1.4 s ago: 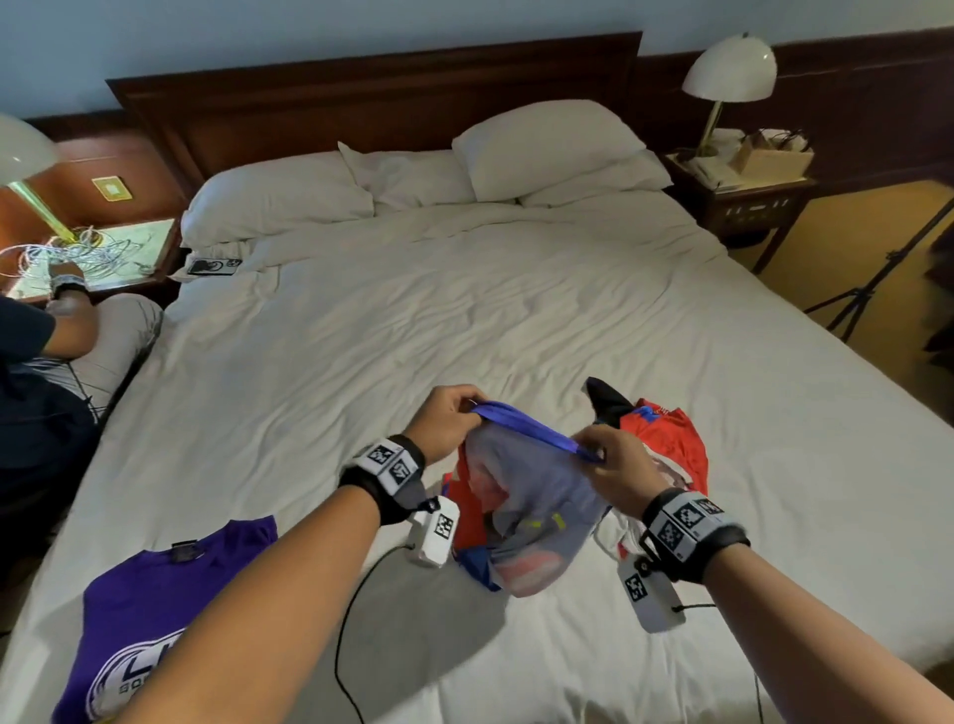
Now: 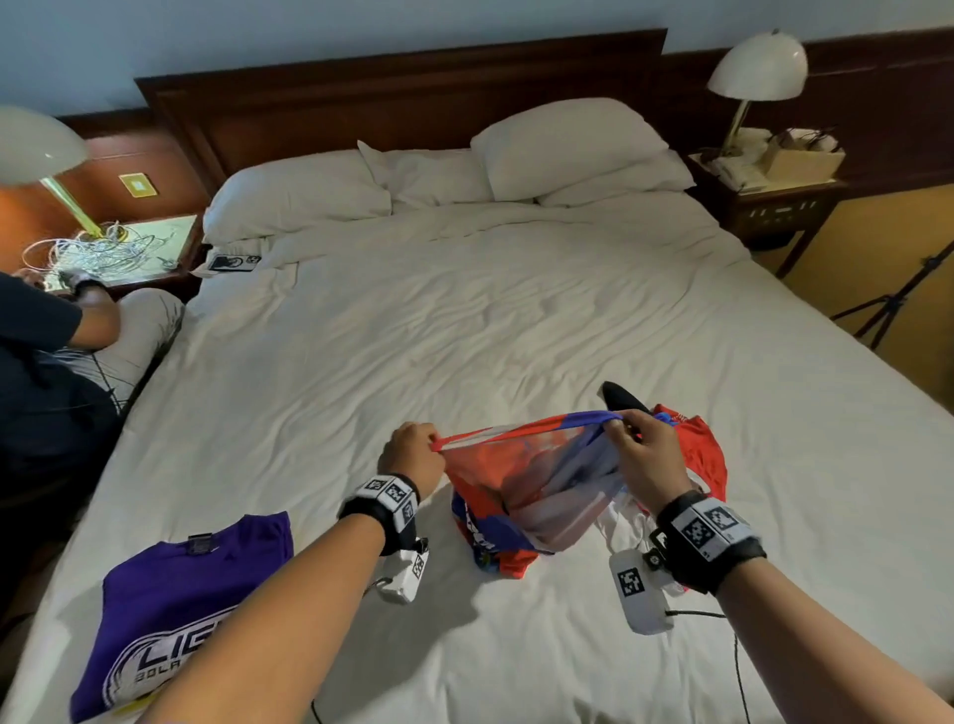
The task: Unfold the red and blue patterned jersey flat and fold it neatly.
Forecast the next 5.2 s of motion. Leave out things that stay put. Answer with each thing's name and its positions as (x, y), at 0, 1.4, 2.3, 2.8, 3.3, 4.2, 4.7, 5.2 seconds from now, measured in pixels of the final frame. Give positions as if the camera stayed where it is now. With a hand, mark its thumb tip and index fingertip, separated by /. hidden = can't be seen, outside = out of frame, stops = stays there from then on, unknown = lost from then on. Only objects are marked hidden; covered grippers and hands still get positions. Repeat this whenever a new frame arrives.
red and blue patterned jersey: (529, 485) (500, 415) (474, 384) (467, 468) (474, 472) (477, 489) (479, 526) (481, 525)
left hand: (431, 459)/(446, 454) (405, 292)/(408, 290) (324, 391)/(321, 383) (312, 628)/(312, 607) (338, 601)/(329, 612) (317, 599)/(309, 615) (317, 666)/(303, 680) (416, 650)/(400, 611)
right hand: (612, 423)/(603, 433) (604, 306)/(596, 290) (609, 366)/(608, 348) (619, 566)/(611, 551) (596, 571)/(615, 578) (625, 568)/(636, 576) (627, 628)/(644, 627) (525, 634)/(534, 597)

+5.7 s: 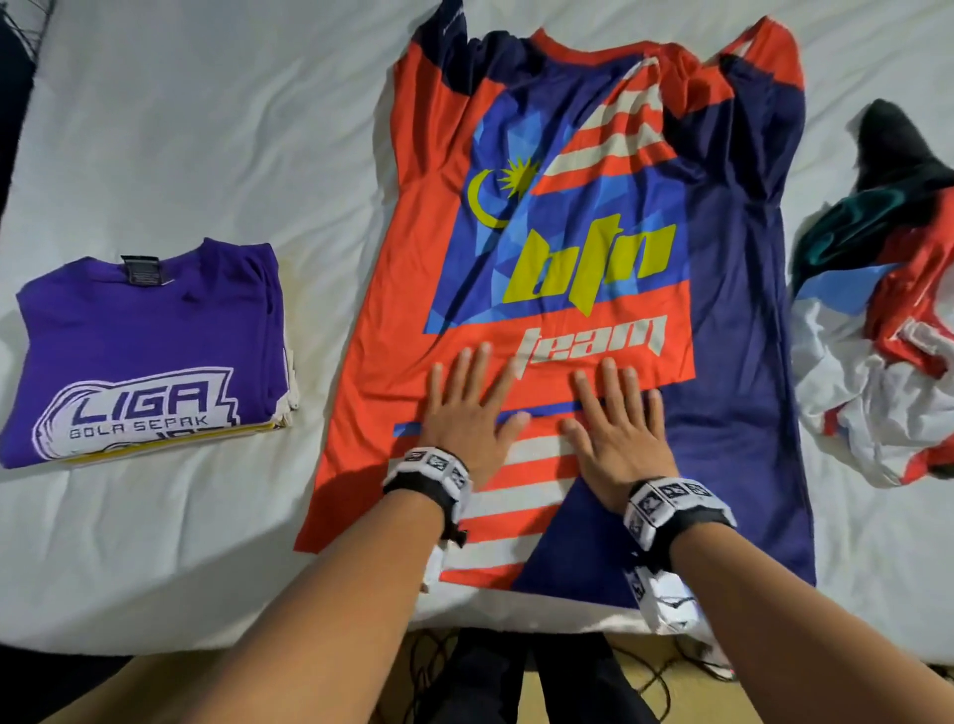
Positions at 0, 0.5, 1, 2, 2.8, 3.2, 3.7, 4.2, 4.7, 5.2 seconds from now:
red and blue patterned jersey: (581, 313) (575, 311) (573, 311) (588, 242) (612, 248) (620, 239) (629, 241) (633, 247) (631, 256) (608, 239)
left hand: (519, 415)/(509, 360) (535, 346)/(528, 294) (513, 232)/(483, 194) (443, 60)/(432, 47) (661, 133)/(651, 87) (662, 128)/(659, 81) (714, 108)/(713, 73) (743, 129)/(741, 84) (723, 132)/(727, 82) (608, 120)/(615, 112)
right hand: (574, 422)/(584, 370) (563, 354)/(571, 310) (609, 247)/(635, 212) (686, 72)/(694, 80) (875, 75)/(879, 77) (884, 71)/(883, 106) (931, 86)/(930, 107) (937, 103)/(942, 120) (784, 139)/(811, 104) (686, 98)/(724, 74)

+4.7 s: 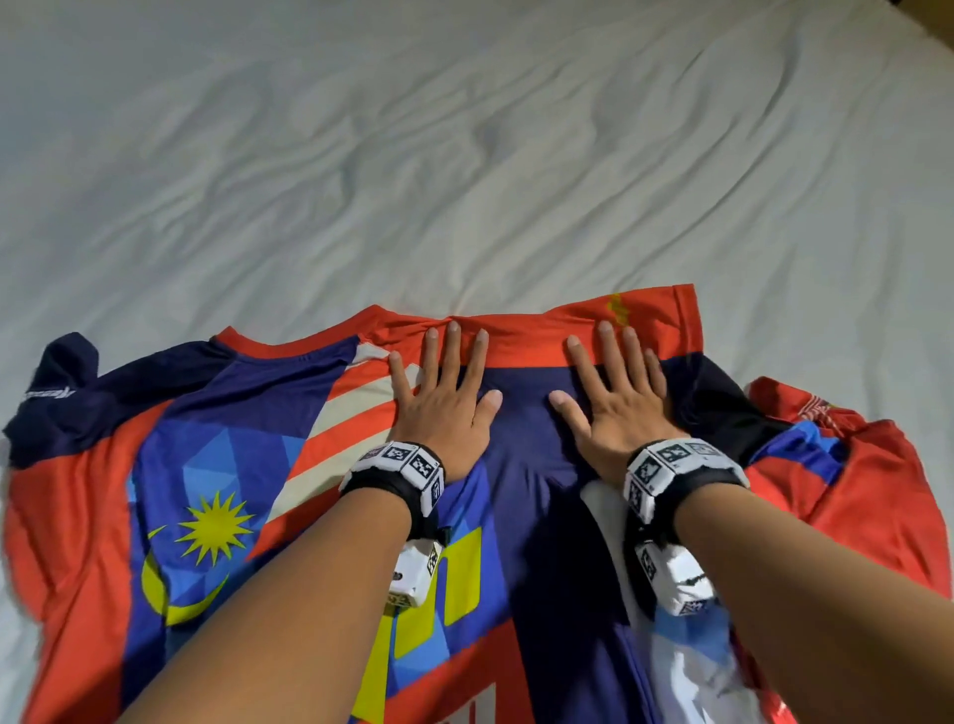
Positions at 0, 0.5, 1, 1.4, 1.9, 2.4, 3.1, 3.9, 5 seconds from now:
red and blue patterned jersey: (417, 627) (361, 657) (354, 618) (307, 613) (294, 639) (250, 634) (242, 637) (355, 594) (345, 664)
left hand: (493, 388)/(477, 331) (318, 469)/(334, 440) (75, 462)/(52, 438) outside outside outside (59, 503)/(33, 437) (186, 353)/(175, 341) (210, 590)/(177, 532)
right hand: (559, 391)/(576, 336) (413, 411)/(458, 352) (180, 508)/(238, 436) (188, 504)/(244, 433) (194, 499)/(241, 431) (198, 368)/(204, 324) (148, 439)/(180, 381) (368, 318)/(387, 311) (341, 573)/(363, 500)

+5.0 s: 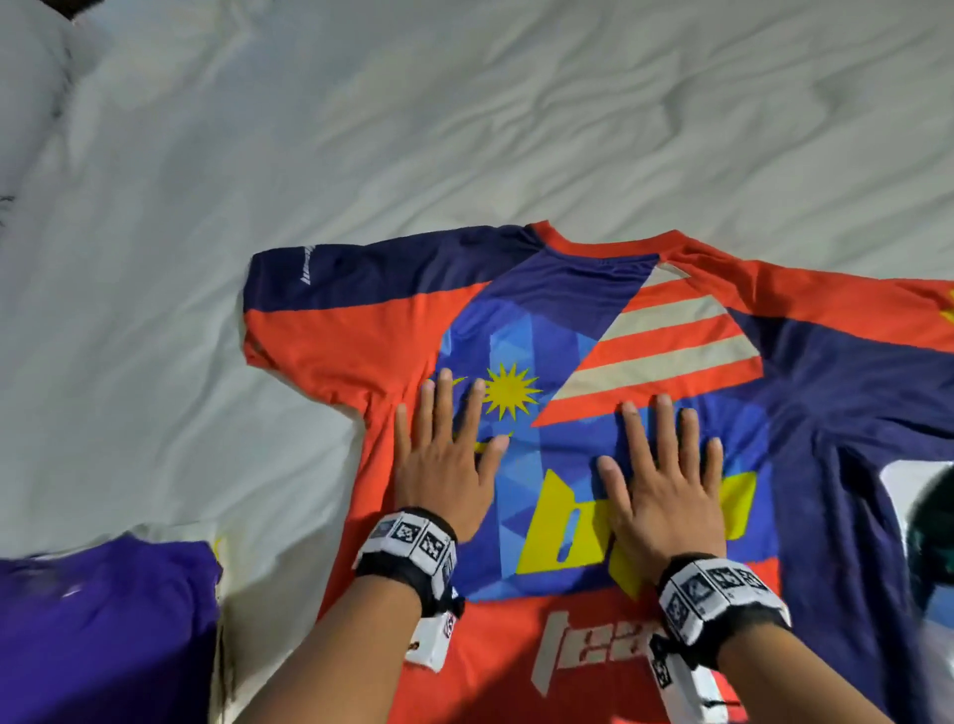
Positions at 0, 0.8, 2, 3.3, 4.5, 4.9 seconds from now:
red and blue patterned jersey: (596, 537) (605, 575) (608, 612) (600, 603) (607, 562) (597, 566)
left hand: (496, 439)/(471, 385) (479, 629)/(468, 551) outside/(527, 660) (643, 699)/(623, 613) (881, 499)/(816, 480) (825, 491)/(815, 493)
right hand: (609, 463)/(635, 409) (574, 623)/(607, 553) outside/(738, 717) outside/(724, 673) (846, 338)/(871, 280) (872, 290)/(874, 300)

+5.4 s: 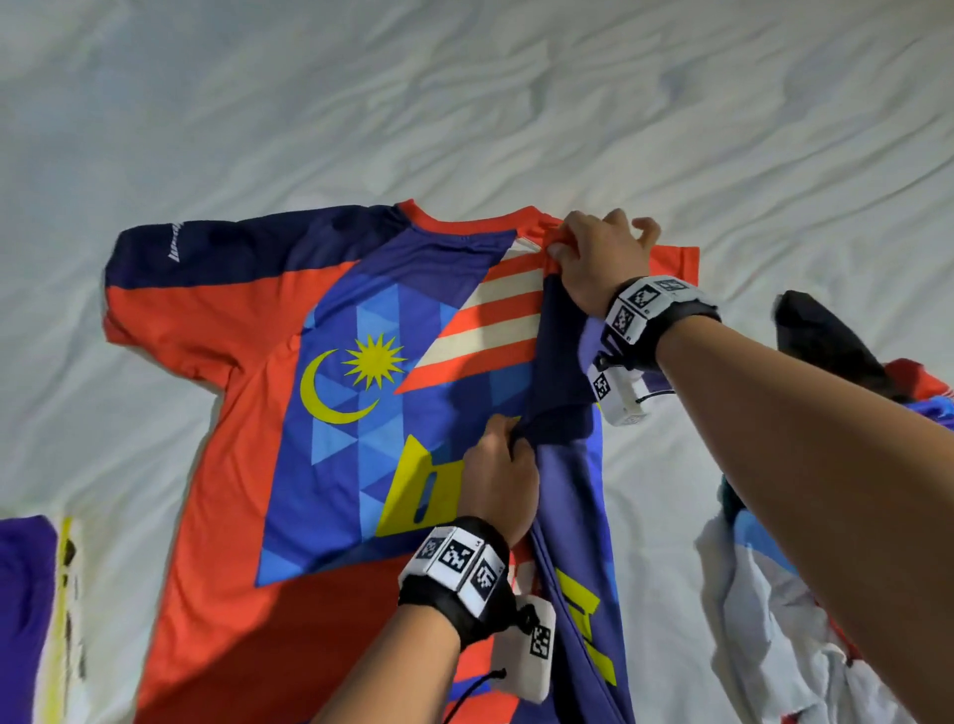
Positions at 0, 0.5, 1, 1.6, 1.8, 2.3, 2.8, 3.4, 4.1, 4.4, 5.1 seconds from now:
red and blue patterned jersey: (410, 515) (404, 524) (404, 544) (395, 566) (403, 559) (401, 553) (400, 544) (404, 551) (402, 513) (395, 497) (410, 510)
left hand: (515, 440)/(523, 430) (516, 507)/(490, 452) outside/(453, 698) outside outside outside (484, 589)/(472, 578) (499, 527)/(494, 476) (609, 388)/(630, 367) (514, 361)/(534, 343) (450, 401)/(438, 382)
right hand: (563, 237)/(564, 243) (595, 401)/(598, 388) outside outside outside outside (557, 656)/(575, 587) (597, 511)/(599, 491) (669, 284)/(684, 290) (636, 305)/(676, 278) (581, 424)/(594, 412)

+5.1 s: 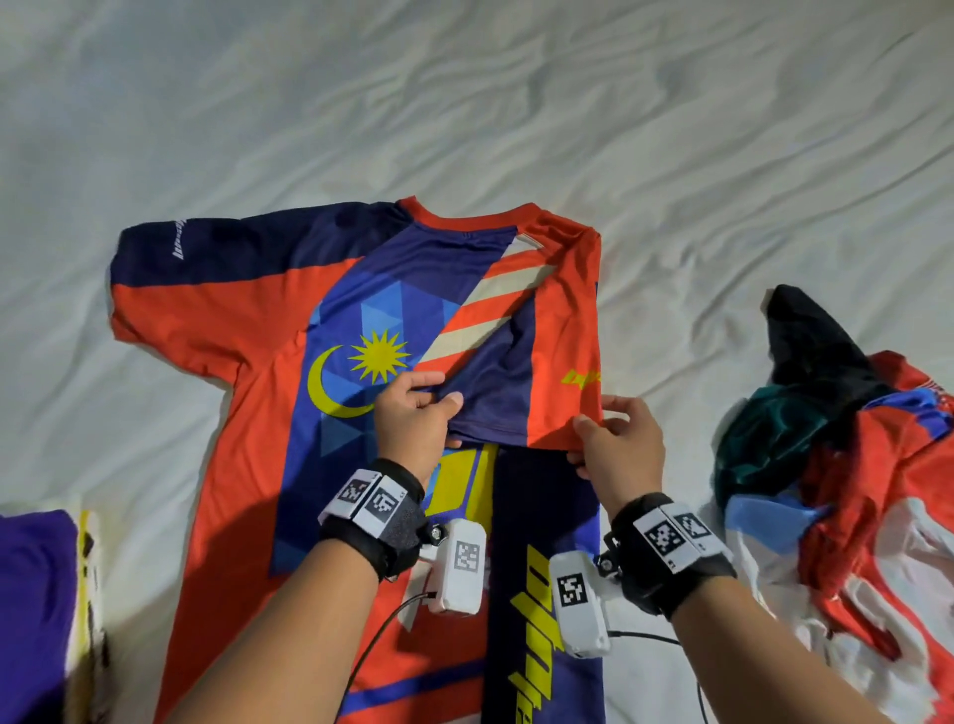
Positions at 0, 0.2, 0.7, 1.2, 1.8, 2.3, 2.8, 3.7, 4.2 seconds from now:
red and blue patterned jersey: (417, 500) (417, 507) (418, 503) (412, 495) (406, 493) (411, 501) (405, 501) (397, 487) (458, 489)
left hand: (455, 396)/(443, 377) (452, 401)/(441, 385) (438, 407)/(436, 400) (464, 396)/(442, 342) (462, 400)/(439, 348) (463, 394)/(441, 342) (283, 403)/(264, 390) (264, 385)/(256, 387) (438, 464)/(412, 434)
right hand: (581, 416)/(594, 405) (585, 409)/(587, 418) (588, 408)/(590, 415) (494, 412)/(492, 357) (552, 290)/(567, 236) (525, 423)/(549, 371) (397, 367)/(424, 338) (303, 236)/(320, 234) (383, 245)/(384, 217)

